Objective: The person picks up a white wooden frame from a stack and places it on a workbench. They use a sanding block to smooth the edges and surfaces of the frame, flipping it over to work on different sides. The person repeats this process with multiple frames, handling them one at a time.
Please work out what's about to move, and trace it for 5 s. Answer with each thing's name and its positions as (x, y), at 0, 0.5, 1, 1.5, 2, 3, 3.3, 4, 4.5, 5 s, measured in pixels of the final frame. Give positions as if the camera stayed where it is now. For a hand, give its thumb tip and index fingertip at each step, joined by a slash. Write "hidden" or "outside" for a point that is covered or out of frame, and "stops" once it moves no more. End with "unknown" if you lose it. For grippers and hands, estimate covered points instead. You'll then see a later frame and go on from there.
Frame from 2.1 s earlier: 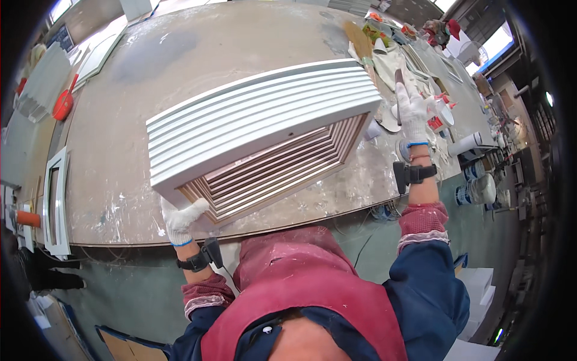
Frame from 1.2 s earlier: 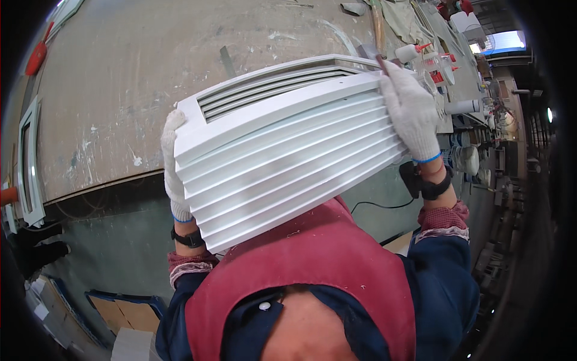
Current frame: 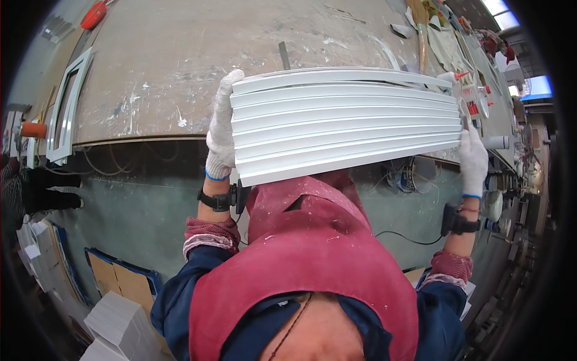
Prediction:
stack of white wooden frames: (343, 125) (327, 76) (318, 61) (316, 60) (337, 96) (329, 130) (326, 125) (312, 61) (302, 64) (290, 65)
folded reddish-brown sandpaper: (465, 121) hidden hidden hidden hidden hidden hidden hidden (432, 91) (426, 87)
left hand: (253, 125)/(235, 86) (226, 113)/(222, 98) (215, 102)/(211, 95) (229, 104)/(222, 92) (217, 115)/(218, 120) (200, 81)/(215, 104) (191, 122)/(206, 100) (240, 96)/(192, 54) (177, 84)/(166, 66) (159, 95)/(162, 84)
right hand: (464, 132)/(465, 121) (425, 96)/(424, 94) (422, 84)/(422, 80) (401, 107)/(400, 102) (428, 92)/(413, 93) (424, 84)/(411, 83) (413, 84)/(401, 82) (415, 88)/(405, 82) (434, 71)/(433, 67) (430, 76)/(435, 72)

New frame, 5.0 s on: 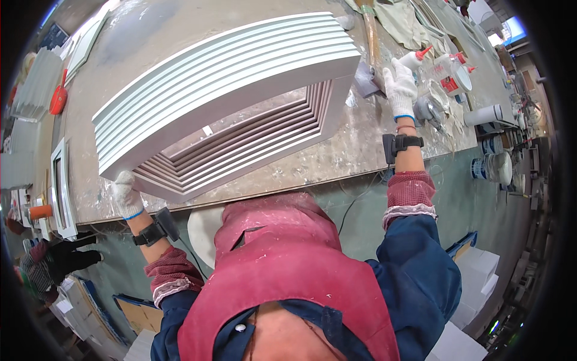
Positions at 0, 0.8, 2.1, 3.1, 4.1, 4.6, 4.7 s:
stack of white wooden frames: (230, 108) (229, 106) (213, 117) (202, 117) (230, 101) (216, 101) (219, 107)
folded reddish-brown sandpaper: (380, 83) (378, 91) (343, 13) (280, 11) (94, 146) (116, 112) (123, 106)
left hand: (124, 180)/(123, 169) (131, 167)/(129, 158) (169, 185)/(126, 140) (159, 166)/(116, 126) (159, 169)/(145, 149) (158, 167)/(140, 144) (161, 168)/(143, 144)
right hand: (381, 69)/(388, 61) (376, 83)/(380, 79) (344, 18)/(356, 14) (278, 19)/(276, 6) (116, 169)/(115, 162) (142, 124)/(139, 118) (153, 98)/(149, 91)

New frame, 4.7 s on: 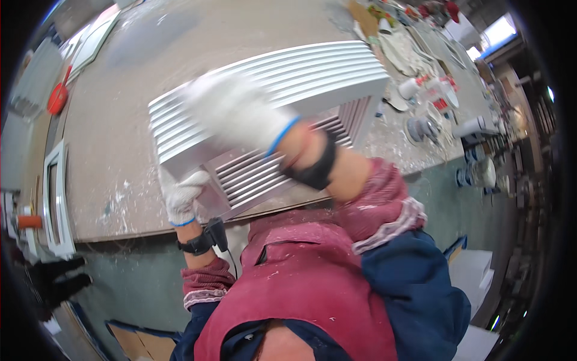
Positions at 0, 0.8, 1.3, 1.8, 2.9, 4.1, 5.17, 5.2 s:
stack of white wooden frames: (275, 117) (257, 130) (299, 168) (333, 197) (326, 198) (312, 181) (301, 136) (299, 137)
folded reddish-brown sandpaper: (190, 94) (300, 58) (404, 81) (204, 207) (230, 238) hidden hidden hidden
left hand: (206, 175)/(183, 147) (235, 196)/(163, 141) (226, 218)/(208, 199) (258, 235)/(203, 205) (242, 222)/(204, 202) (209, 227)/(186, 202) (151, 210)/(153, 199) (150, 210)/(153, 198)
right hand: (222, 94)/(219, 86) (309, 76)/(305, 56) (409, 93)/(408, 83) (237, 236)/(230, 226) (255, 262)/(234, 246) (403, 129)/(401, 121) (418, 99)/(391, 71) (415, 100)/(389, 72)

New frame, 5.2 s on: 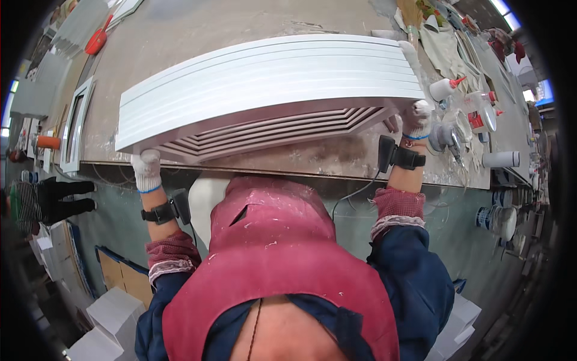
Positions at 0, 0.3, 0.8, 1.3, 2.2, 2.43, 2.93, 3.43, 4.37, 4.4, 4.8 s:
stack of white wooden frames: (270, 97) (270, 93) (270, 95) (255, 91) (305, 90) (311, 90) (305, 83) (313, 88) (281, 84) (278, 84) (288, 81)
folded reddish-brown sandpaper: hidden hidden hidden (391, 115) (391, 115) (391, 115) (391, 115) (391, 115) (409, 35) (412, 38) (379, 39)
left hand: (139, 144)/(144, 135) (150, 140)/(152, 131) (145, 151)/(143, 141) (120, 144)/(130, 131) (206, 111)/(202, 36) (219, 118)/(205, 38) (229, 112)/(216, 27) (222, 105)/(216, 27) (229, 90)/(232, 27) (230, 89)/(232, 26) (234, 88)/(229, 25)
right hand: (421, 81)/(399, 47) (389, 94)/(388, 79) (380, 96)/(381, 74) (344, 99)/(386, 54) (333, 109)/(376, 61) (337, 114)/(382, 65) (327, 109)/(372, 61) (367, 106)/(369, 67) (378, 59)/(374, 52) (379, 56)/(377, 48) (371, 47)/(356, 46)

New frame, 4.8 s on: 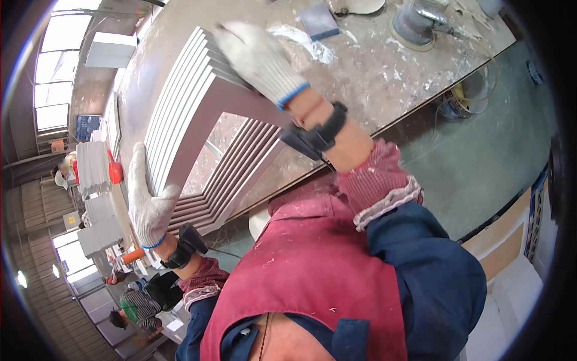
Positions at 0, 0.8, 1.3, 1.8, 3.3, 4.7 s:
stack of white wooden frames: (209, 131) (208, 129) (213, 129) (213, 144) (236, 164) (253, 177)
folded reddish-brown sandpaper: (220, 29) (278, 72) (283, 63) (224, 71) hidden hidden
left hand: (173, 179)/(139, 146) (168, 179)/(137, 141) (171, 176)/(137, 145) (182, 185)/(139, 150) (197, 185)/(152, 166) (212, 214)/(158, 182)
right hand: (234, 35)/(237, 41) (263, 76)/(267, 79) (280, 68)/(283, 60) (232, 75)/(224, 75) (227, 112)/(220, 114) (255, 110)/(254, 111)

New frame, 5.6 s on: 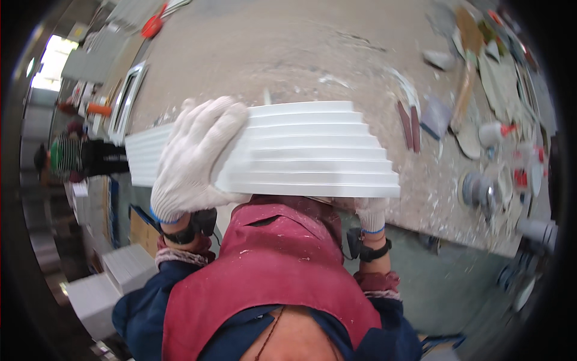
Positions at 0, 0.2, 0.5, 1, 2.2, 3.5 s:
stack of white wooden frames: (270, 152) (266, 147) (261, 136) (236, 144) (280, 139) (239, 132)
left hand: (243, 185)/(241, 112) (243, 181)/(241, 111) (254, 184)/(245, 111) (246, 178)/(229, 112) (179, 176)/(144, 130) (176, 174)/(182, 172)
right hand: (350, 178)/(365, 151) (357, 172)/(368, 155) (364, 164)/(373, 150) (360, 142)/(381, 92) (414, 140)/(417, 139) (284, 149)/(294, 128)

